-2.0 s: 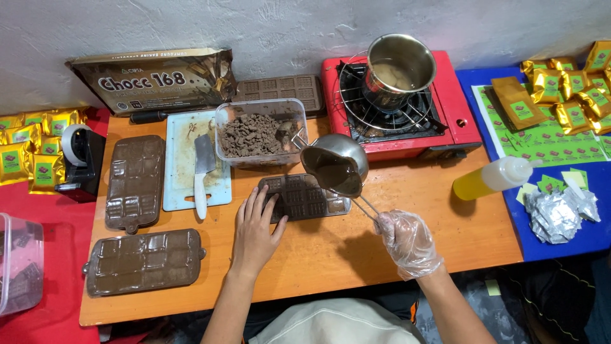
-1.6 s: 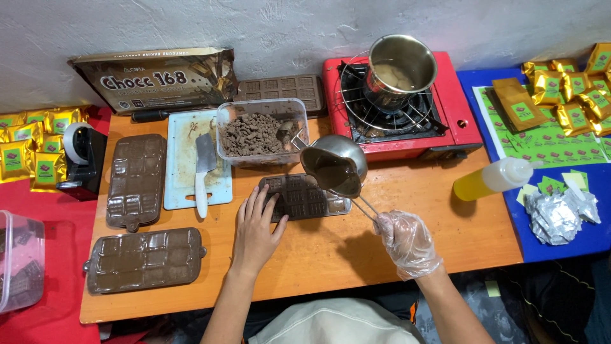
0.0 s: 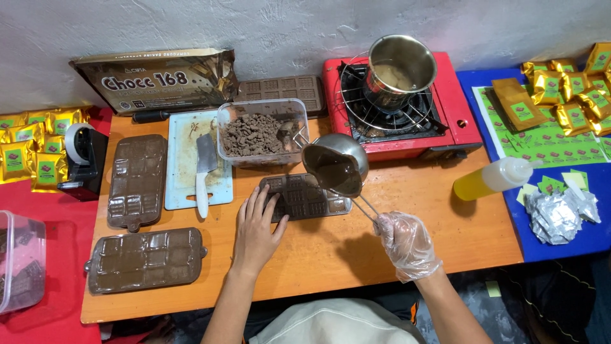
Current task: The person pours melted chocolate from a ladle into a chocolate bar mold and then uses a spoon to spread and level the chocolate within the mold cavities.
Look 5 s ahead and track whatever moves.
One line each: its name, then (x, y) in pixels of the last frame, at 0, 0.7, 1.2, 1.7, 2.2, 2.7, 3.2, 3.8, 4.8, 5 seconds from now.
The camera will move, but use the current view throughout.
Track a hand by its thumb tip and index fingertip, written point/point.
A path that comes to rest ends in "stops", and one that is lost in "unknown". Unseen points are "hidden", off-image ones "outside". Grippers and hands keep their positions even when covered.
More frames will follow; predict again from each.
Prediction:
steel melting ladle with wire handle: (335, 164) (342, 164) (359, 144) (347, 165) (338, 178) (331, 181) (330, 180) (326, 183) stops
right hand: (376, 221)/(380, 236) (385, 216)/(384, 234) (403, 198)/(390, 229) (381, 226)/(389, 236) (385, 227)/(389, 243) (378, 228)/(384, 243) (378, 228)/(384, 242) (376, 231)/(385, 245) (378, 239)/(379, 248) (380, 234)/(373, 231)

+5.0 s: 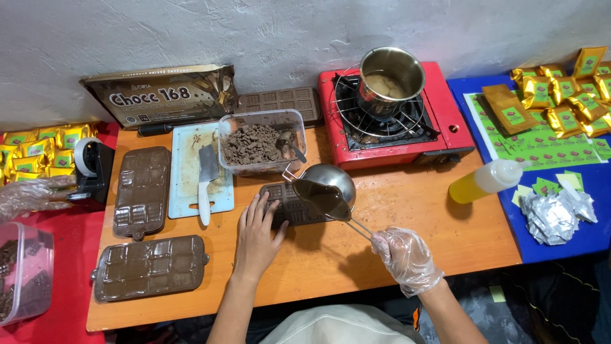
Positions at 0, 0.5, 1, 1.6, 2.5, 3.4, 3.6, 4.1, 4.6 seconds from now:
steel melting ladle with wire handle: (325, 191) (330, 191) (331, 192) (333, 192) (342, 169) (326, 164) (324, 162) (324, 160) (348, 148)
right hand: (379, 238)/(371, 234) (382, 241)/(382, 244) (385, 241)/(384, 243) (387, 241)/(383, 238) (379, 216)/(384, 237) (372, 211)/(378, 227) (368, 211)/(375, 225) (368, 207)/(373, 223) (391, 194)/(383, 219)

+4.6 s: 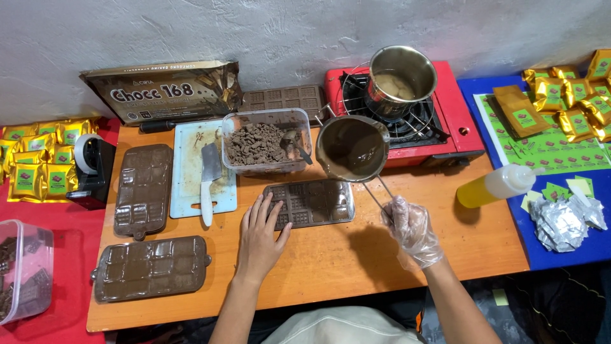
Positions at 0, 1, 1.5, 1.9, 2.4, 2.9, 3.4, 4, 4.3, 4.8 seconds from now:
steel melting ladle with wire handle: (352, 148) (336, 156) (336, 157) (336, 155) (337, 153) (334, 153) (324, 152) (344, 148) (360, 141) (356, 164)
right hand: (395, 196)/(386, 222) (382, 209)/(388, 222) (382, 209)/(388, 222) (382, 209)/(390, 222) (380, 207)/(389, 218) (379, 206)/(386, 218) (371, 205)/(378, 214) (387, 197)/(385, 223) (404, 195)/(390, 225) (400, 213)/(403, 236)

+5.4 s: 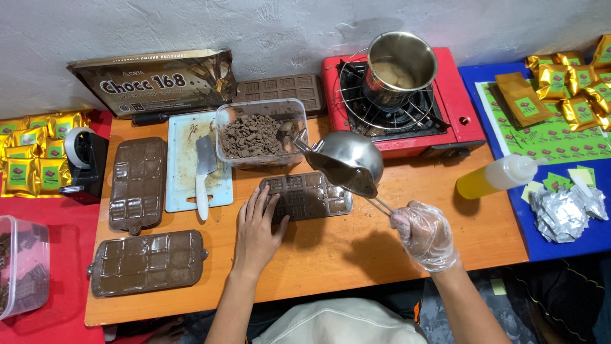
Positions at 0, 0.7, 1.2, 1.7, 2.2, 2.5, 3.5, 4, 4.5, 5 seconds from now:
steel melting ladle with wire handle: (346, 162) (343, 165) (341, 164) (330, 164) (324, 171) (321, 177) (317, 187) (329, 186) (338, 187) (338, 190)
right hand: (393, 216)/(400, 229) (392, 218)/(402, 231) (392, 215)/(404, 229) (384, 213)/(394, 223) (379, 218)/(392, 227) (377, 222)/(391, 231) (370, 230)/(383, 237) (381, 234)/(394, 242) (390, 235)/(404, 242) (392, 237)/(404, 242)

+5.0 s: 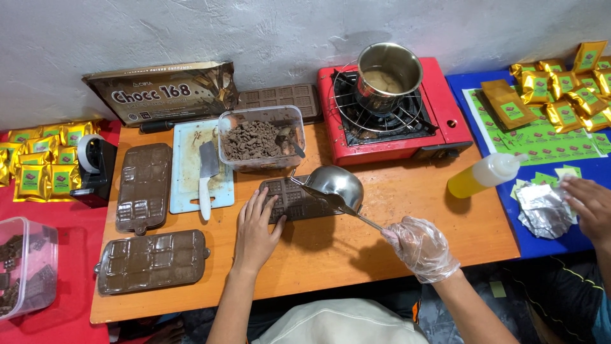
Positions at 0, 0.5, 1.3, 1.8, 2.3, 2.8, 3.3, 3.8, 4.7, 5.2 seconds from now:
steel melting ladle with wire handle: (333, 190) (335, 187) (354, 140) (408, 32) (392, 51) stops
metal spoon: (291, 141) (291, 141) (291, 141) (291, 141) (291, 141) (291, 141) (291, 141) (288, 136) (311, 142) (323, 140)
left hand: (286, 216)/(277, 197) (285, 217)/(277, 199) (284, 214)/(277, 192) (284, 213)/(277, 191) (284, 211)/(277, 190) (285, 214)/(278, 192) (286, 215)/(279, 193) (286, 216)/(279, 194) (288, 216)/(281, 194) (271, 215)/(279, 196)
right hand: (385, 234)/(398, 240) (385, 230)/(399, 240) (407, 184)/(409, 214) (443, 93)/(430, 127) (424, 99)/(413, 127) (442, 102)/(410, 133) (320, 175)/(316, 154) (299, 141)/(292, 130) (345, 150)/(335, 146) (365, 145)/(350, 143)

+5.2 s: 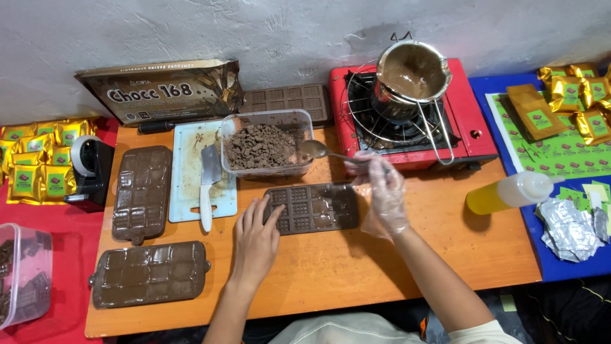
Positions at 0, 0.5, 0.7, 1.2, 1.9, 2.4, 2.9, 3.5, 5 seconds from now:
metal spoon: (329, 153) (357, 185) (367, 179) (352, 180) (352, 175) (351, 179) (351, 180) (351, 180) (356, 187)
left hand: (273, 228)/(281, 208) (284, 189)/(281, 185) (286, 190)/(283, 182) (286, 189)/(289, 180) stops
right hand: (375, 162)/(359, 158) (401, 164)/(387, 171) (415, 160)/(398, 169) (393, 158)/(381, 170) (396, 152)/(378, 170) (392, 156)/(380, 168) (389, 156)/(378, 169) (391, 157)/(379, 169) (397, 161)/(379, 176)

